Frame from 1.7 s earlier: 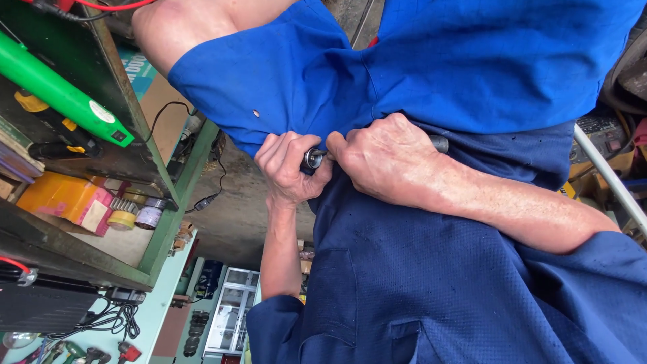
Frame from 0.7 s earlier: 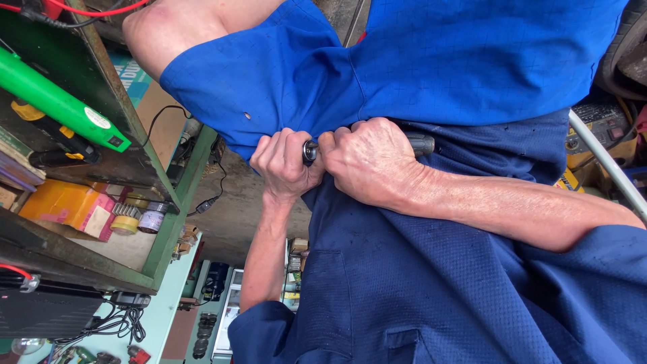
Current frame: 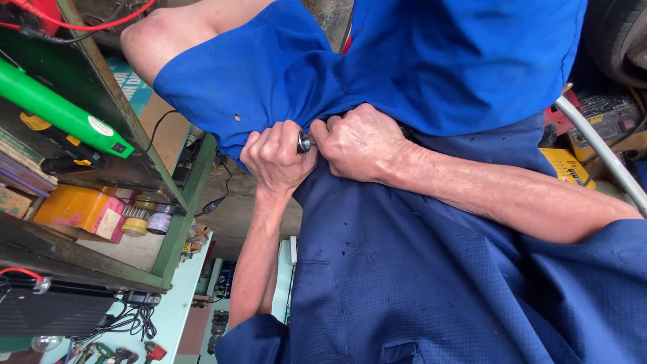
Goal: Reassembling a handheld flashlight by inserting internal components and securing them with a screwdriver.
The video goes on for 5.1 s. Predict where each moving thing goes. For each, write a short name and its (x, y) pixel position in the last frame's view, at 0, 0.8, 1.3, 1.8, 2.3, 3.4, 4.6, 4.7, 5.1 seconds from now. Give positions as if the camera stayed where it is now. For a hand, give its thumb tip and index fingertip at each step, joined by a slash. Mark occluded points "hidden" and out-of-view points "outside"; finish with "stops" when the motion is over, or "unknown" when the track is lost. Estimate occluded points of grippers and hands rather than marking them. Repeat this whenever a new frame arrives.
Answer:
black flashlight body: (302, 143) (290, 134) (300, 159) (314, 154) (309, 154) (312, 150) (285, 175) (287, 175) (273, 187)
black-handled flathead screwdriver: (366, 138) (343, 130) (363, 177) (373, 156) (365, 157) (363, 160) (368, 170) (370, 167) (364, 166)
left hand: (313, 126)/(294, 143) (302, 125)/(286, 139) (316, 133)/(299, 157) (327, 121)/(312, 153) (319, 128)/(305, 152) (312, 125)/(310, 145) (308, 152)/(292, 170) (309, 150)/(294, 169) (291, 160)/(279, 178)
right hand: (330, 142)/(331, 139) (316, 144)/(321, 136) (373, 201)/(337, 157) (351, 164)/(326, 148) (342, 169)/(322, 151) (362, 173)/(329, 154) (371, 183)/(345, 162) (373, 182)/(348, 159) (367, 182)/(355, 170)

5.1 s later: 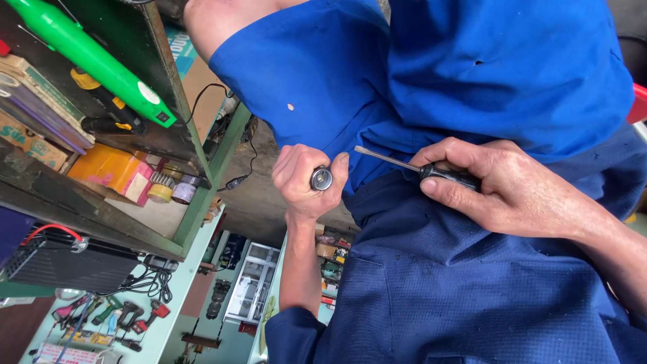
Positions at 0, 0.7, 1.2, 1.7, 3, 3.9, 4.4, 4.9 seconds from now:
black flashlight body: (320, 179) (312, 159) (309, 163) (312, 166) (349, 156) (343, 146) (322, 202) (331, 208)
black-handled flathead screwdriver: (424, 171) (415, 163) (412, 167) (411, 170) (402, 171) (405, 160) (421, 169) (421, 153)
left hand: (344, 153)/(327, 170) (328, 165)/(318, 139) (324, 172)/(315, 145) (328, 173)/(318, 147) (365, 159)/(350, 140) (365, 153)/(342, 133) (338, 197)/(331, 181) (350, 211)/(340, 189)
right hand: (426, 189)/(412, 173) (422, 172)/(392, 159) (422, 178)/(392, 160) (420, 182)/(389, 163) (392, 183)/(375, 159) (396, 168)/(374, 149) (419, 192)/(402, 150) (424, 177)/(403, 141)

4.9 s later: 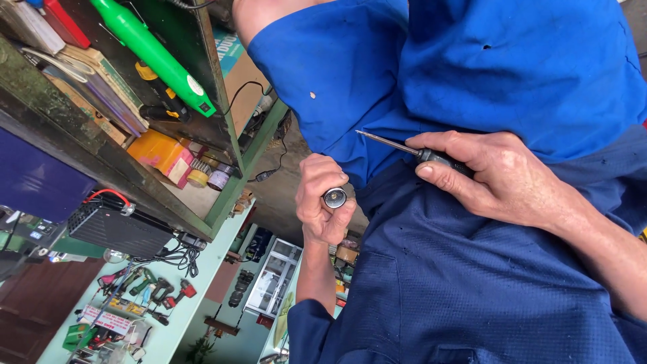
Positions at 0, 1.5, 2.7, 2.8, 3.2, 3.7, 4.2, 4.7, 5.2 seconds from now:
black flashlight body: (334, 197) (306, 170) (284, 181) (287, 180) (311, 189) (305, 190) (309, 193) (306, 191) (288, 179)
black-handled flathead screwdriver: (422, 154) (415, 148) (425, 130) (424, 131) (426, 136) (423, 133) stops
left hand: (350, 202)/(345, 181) (283, 162)/(307, 146) (261, 178)/(278, 161) (263, 176)/(275, 160) (332, 169)/(301, 176) (328, 173)/(302, 179) (330, 172)/(312, 172) (331, 180)/(308, 169) (260, 172)/(285, 158)
right hand: (422, 176)/(407, 141) (417, 170)/(401, 138) (428, 150)/(420, 131) (425, 151)/(419, 132) (425, 152)/(418, 137) (422, 151)/(415, 135) stops

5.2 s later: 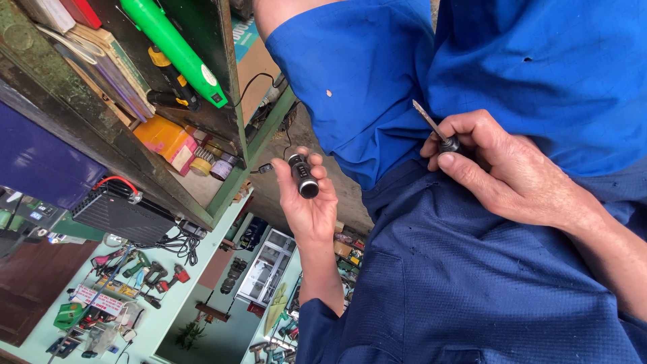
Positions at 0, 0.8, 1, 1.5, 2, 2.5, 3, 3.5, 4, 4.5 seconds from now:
black flashlight body: (303, 175) (314, 189) (314, 188) (320, 188) (329, 201) (330, 187) (341, 187) (357, 175) (366, 160) (368, 156)
black-handled flathead screwdriver: (446, 142) (444, 144) (443, 145) (440, 144) (440, 144) (435, 149) (402, 182) (407, 172) (417, 165) (412, 157)
left hand: (276, 166)/(302, 154) (279, 186)/(303, 169) (282, 182)/(304, 166) (295, 185)/(316, 166) (330, 216)/(336, 184) (337, 186)/(331, 159) (360, 195)/(351, 169) (377, 165)/(365, 168) (388, 151)/(363, 161) (386, 144)/(360, 158)
right hand: (446, 161)/(438, 140) (444, 162)/(434, 143) (443, 162)/(432, 143) (438, 163)/(429, 143) (439, 162)/(430, 144) (432, 168)/(421, 146) (394, 188)/(397, 170) (390, 175)/(420, 174) (407, 159)/(418, 169) (407, 163)/(412, 163)

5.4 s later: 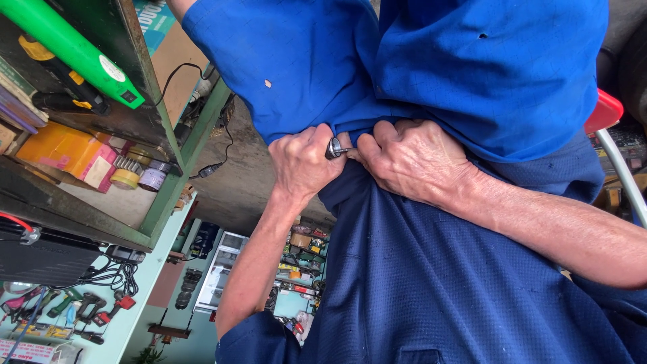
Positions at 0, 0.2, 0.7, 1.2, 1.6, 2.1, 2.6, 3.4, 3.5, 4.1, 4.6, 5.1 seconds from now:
black flashlight body: (334, 149) (333, 148) (319, 165) (318, 170) (317, 176) (321, 182) (324, 182) (318, 175) (301, 173) (268, 170) (206, 112) (230, 77)
black-handled flathead screwdriver: (380, 148) (380, 147) (370, 156) (366, 158) (368, 168) (369, 168) (371, 168) (370, 162) (360, 166) hidden hidden hidden
left hand: (340, 131)/(323, 148) (342, 131)/(323, 146) (329, 169)/(319, 156) (329, 175)/(324, 153) (331, 178)/(320, 153) (336, 188)/(320, 160) (335, 187)/(318, 163) (331, 179)/(314, 155) (317, 177)/(297, 155) (253, 163)/(255, 147) (181, 111)/(187, 85) (201, 68)/(222, 52)
right hand: (360, 151)/(380, 153) (358, 151)/(380, 152) (347, 162)/(379, 158) (346, 164)/(377, 162) (348, 179)/(341, 162) (346, 181)/(376, 173) (347, 178)/(374, 170) (342, 176)/(371, 168) (341, 175)/(371, 172) unknown

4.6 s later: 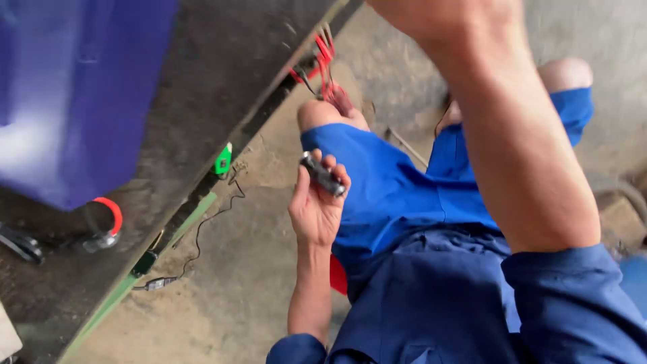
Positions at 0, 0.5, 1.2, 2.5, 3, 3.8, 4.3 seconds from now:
black flashlight body: (322, 174) (352, 157) (360, 175) (358, 179) (351, 169) (489, 136) (475, 161)
left hand: (303, 170)/(319, 156) (337, 148)/(357, 143) (344, 166)/(362, 162) (361, 166)/(360, 164) (351, 157)/(352, 154) (430, 72)/(429, 81) (292, 10)/outside
right hand: (360, 32)/(350, 15) (448, 163)/(448, 156) (420, 167)/(420, 160) (434, 104)/(429, 101) (417, 109)/(413, 102) (474, 138)/(482, 127) (465, 162)/(468, 155)

